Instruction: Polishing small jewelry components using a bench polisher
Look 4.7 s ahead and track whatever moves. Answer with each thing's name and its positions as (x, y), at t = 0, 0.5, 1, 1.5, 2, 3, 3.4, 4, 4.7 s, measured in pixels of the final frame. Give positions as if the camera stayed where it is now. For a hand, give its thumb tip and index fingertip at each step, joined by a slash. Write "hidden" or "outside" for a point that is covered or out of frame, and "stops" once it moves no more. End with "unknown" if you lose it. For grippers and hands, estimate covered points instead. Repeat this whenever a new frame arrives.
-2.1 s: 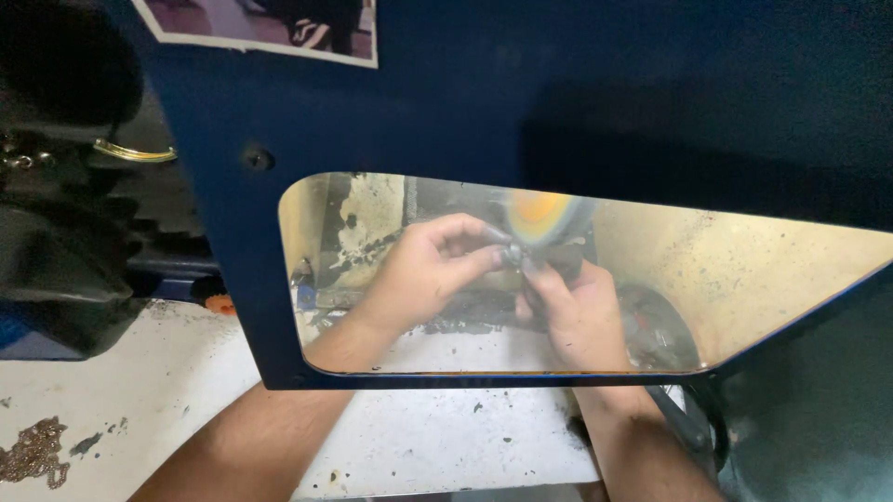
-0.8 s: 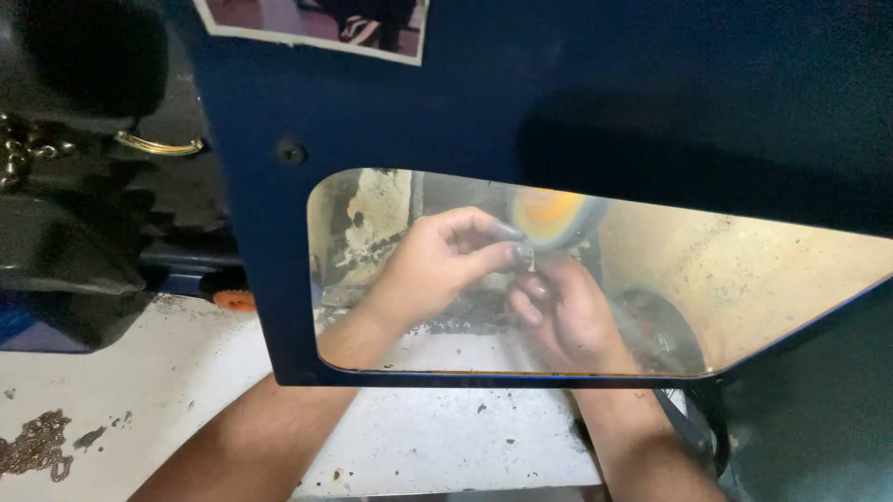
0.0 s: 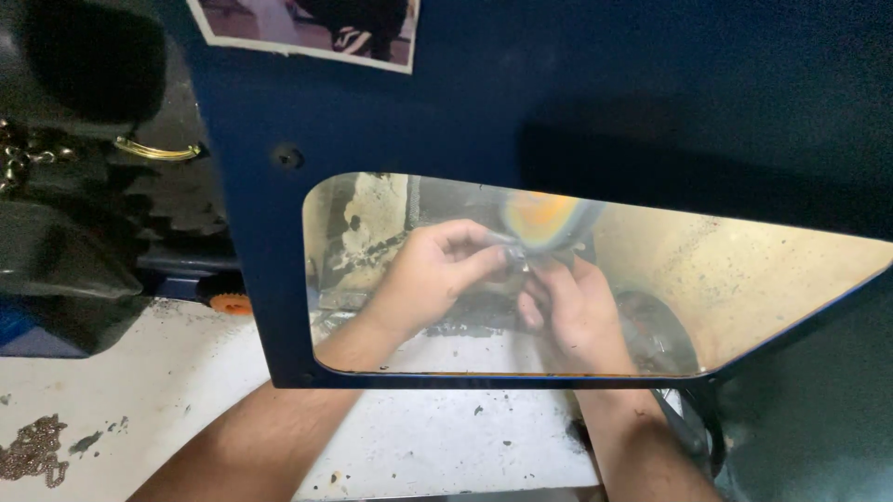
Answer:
small gold chain-link jewelry piece: (520, 261) (543, 294) (553, 422) (549, 417) (548, 415) (545, 411) stops
left hand: (521, 256)/(519, 250) (523, 304)/(524, 281) (543, 424)/(551, 402) (547, 403)/(547, 400) (552, 385)/(543, 375) (549, 380)/(545, 383) (535, 394)/(536, 387) (527, 392)/(524, 388) (525, 401)/(520, 393)
right hand: (528, 255)/(531, 288) (521, 307)/(519, 318) (554, 426)/(547, 444) (555, 415)/(551, 438) (538, 393)/(557, 425) (546, 418)/(528, 425) (545, 417)/(519, 419) (550, 416)/(523, 425) (545, 417)/(525, 424)

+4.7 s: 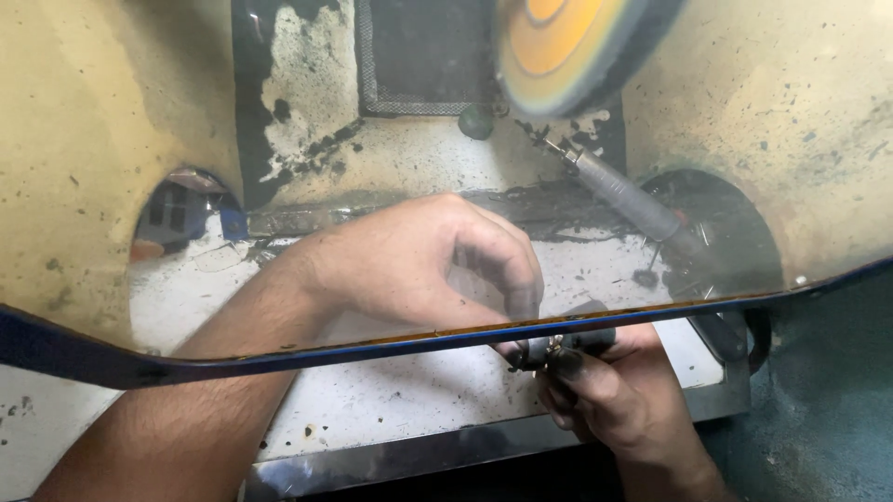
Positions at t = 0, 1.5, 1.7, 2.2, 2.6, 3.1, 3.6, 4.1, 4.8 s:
small gold chain-link jewelry piece: (548, 349) (546, 256) (537, 375) (536, 382) (539, 388) (537, 371) (537, 370) (535, 370) (531, 342)
left hand: (525, 345)/(518, 333) (518, 270)/(513, 247) (513, 388)/(529, 355) (506, 398)/(526, 366) (509, 397)/(525, 366) (515, 380)/(520, 361) (513, 377)/(517, 361) (513, 369)/(515, 367) (519, 346)/(537, 339)
right hand: (555, 353)/(529, 358) (540, 260)/(557, 294) (544, 375)/(542, 399) (540, 388)/(533, 408) (542, 394)/(531, 404) (544, 380)/(516, 387) (542, 377)/(515, 389) (537, 378)/(518, 396) (533, 338)/(520, 359)

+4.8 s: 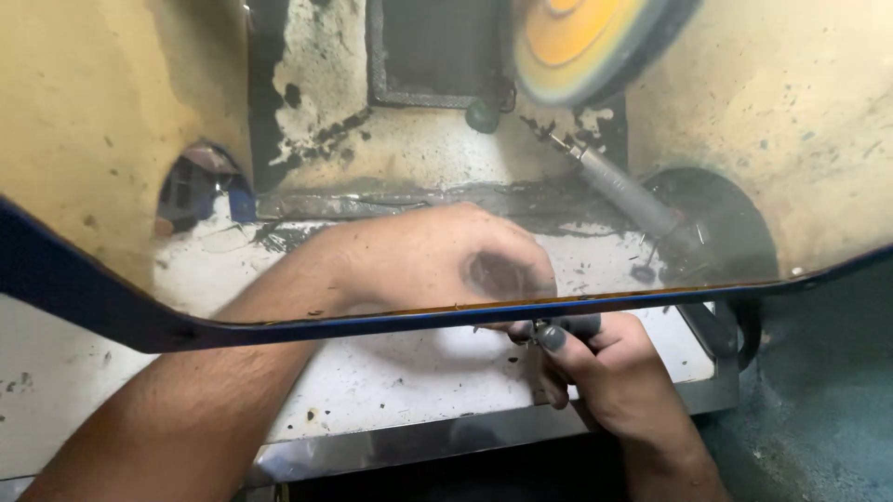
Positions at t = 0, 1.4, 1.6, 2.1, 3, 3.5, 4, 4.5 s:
small gold chain-link jewelry piece: (536, 329) (520, 163) (515, 123) (516, 111) (515, 139) (528, 116) (497, 143) (493, 168)
left hand: (527, 329)/(544, 324) (504, 164)/(513, 144) (500, 128)/(502, 113) (500, 97)/(508, 93) (509, 138)/(518, 120) (513, 107)/(517, 98) (494, 134)/(516, 95) (473, 159)/(492, 138)
right hand: (535, 327)/(522, 348) (527, 165)/(525, 194) (516, 123)/(510, 147) (535, 111)/(523, 119) (509, 149)/(504, 186) (536, 133)/(544, 162) (496, 153)/(507, 191) (499, 164)/(510, 197)

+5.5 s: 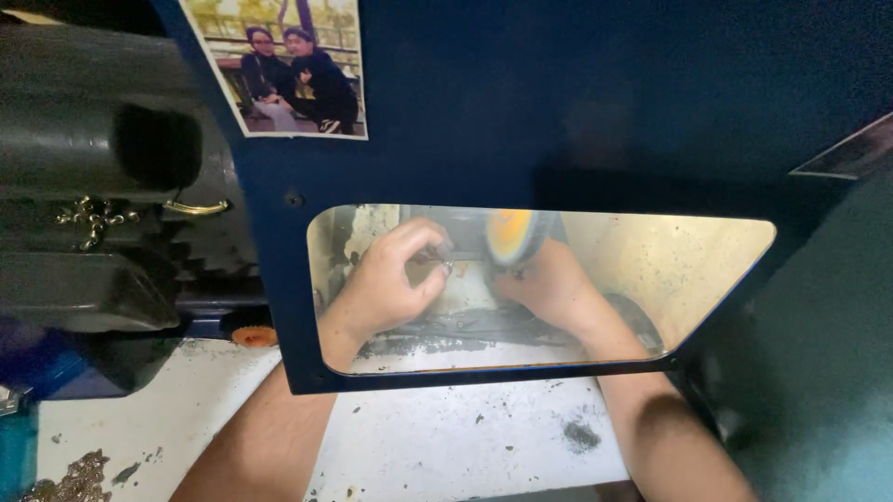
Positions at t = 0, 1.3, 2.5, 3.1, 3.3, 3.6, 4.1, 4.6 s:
small gold chain-link jewelry piece: (448, 262) (480, 278) (485, 280) (502, 274) hidden hidden hidden hidden
left hand: (447, 272)/(445, 253) (480, 282)/(468, 274) (480, 269)/(477, 267) (493, 273)/(489, 259) (486, 259)/(480, 247) (486, 259)/(481, 246) (491, 265)/(487, 256) (488, 267)/(488, 263)
right hand: (486, 283)/(504, 240) (494, 290)/(502, 259) (480, 295)/(521, 315) (505, 277)/(502, 292) (501, 268)/(496, 279) (504, 263)/(496, 275) (501, 278)/(501, 280) (508, 267)/(505, 285)

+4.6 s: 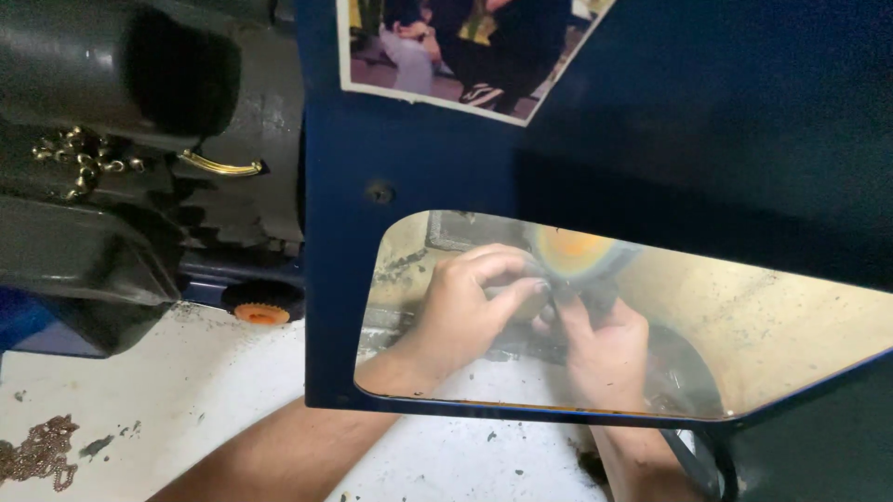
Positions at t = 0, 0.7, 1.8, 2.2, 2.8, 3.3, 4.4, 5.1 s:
small gold chain-link jewelry piece: hidden (572, 305) (561, 297) (558, 294) (564, 326) (570, 296) hidden (572, 332)
left hand: (543, 282)/(542, 277) (556, 320)/(554, 303) (544, 279)/(543, 284) (549, 295)/(547, 295) (562, 340)/(558, 324) (560, 291)/(561, 292) (554, 285)/(545, 285) (561, 340)/(561, 326)
right hand: (558, 282)/(550, 301) (565, 328)/(567, 309) (564, 279)/(559, 296) (566, 297)/(562, 307) (567, 352)/(572, 331) (568, 301)/(554, 309) (561, 284)/(555, 294) (576, 349)/(578, 327)

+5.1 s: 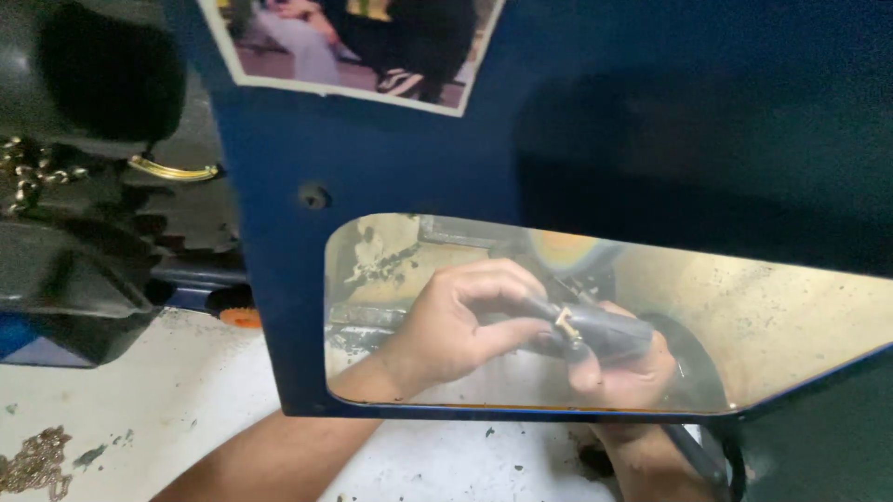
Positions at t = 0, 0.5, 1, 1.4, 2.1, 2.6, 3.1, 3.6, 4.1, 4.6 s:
small gold chain-link jewelry piece: (567, 325) (552, 330) (552, 322) (555, 284) (554, 303) (531, 295) (538, 294) (532, 270) hidden hidden
left hand: (553, 335)/(551, 320) (542, 340)/(543, 324) (544, 326)/(543, 312) (545, 291)/(549, 284) (534, 304)/(533, 291) (527, 297)/(525, 273) (535, 285)/(532, 266) (529, 267)/(528, 253) (538, 272)/(536, 261) (536, 271)/(533, 263)
right hand: (572, 341)/(575, 318) (552, 343)/(551, 337) (551, 339)/(551, 322) (563, 288)/(551, 288) (537, 313)/(543, 308) (522, 320)/(527, 311) (530, 314)/(531, 322) (539, 272)/(537, 294) (557, 274)/(557, 298) (554, 274)/(553, 293)

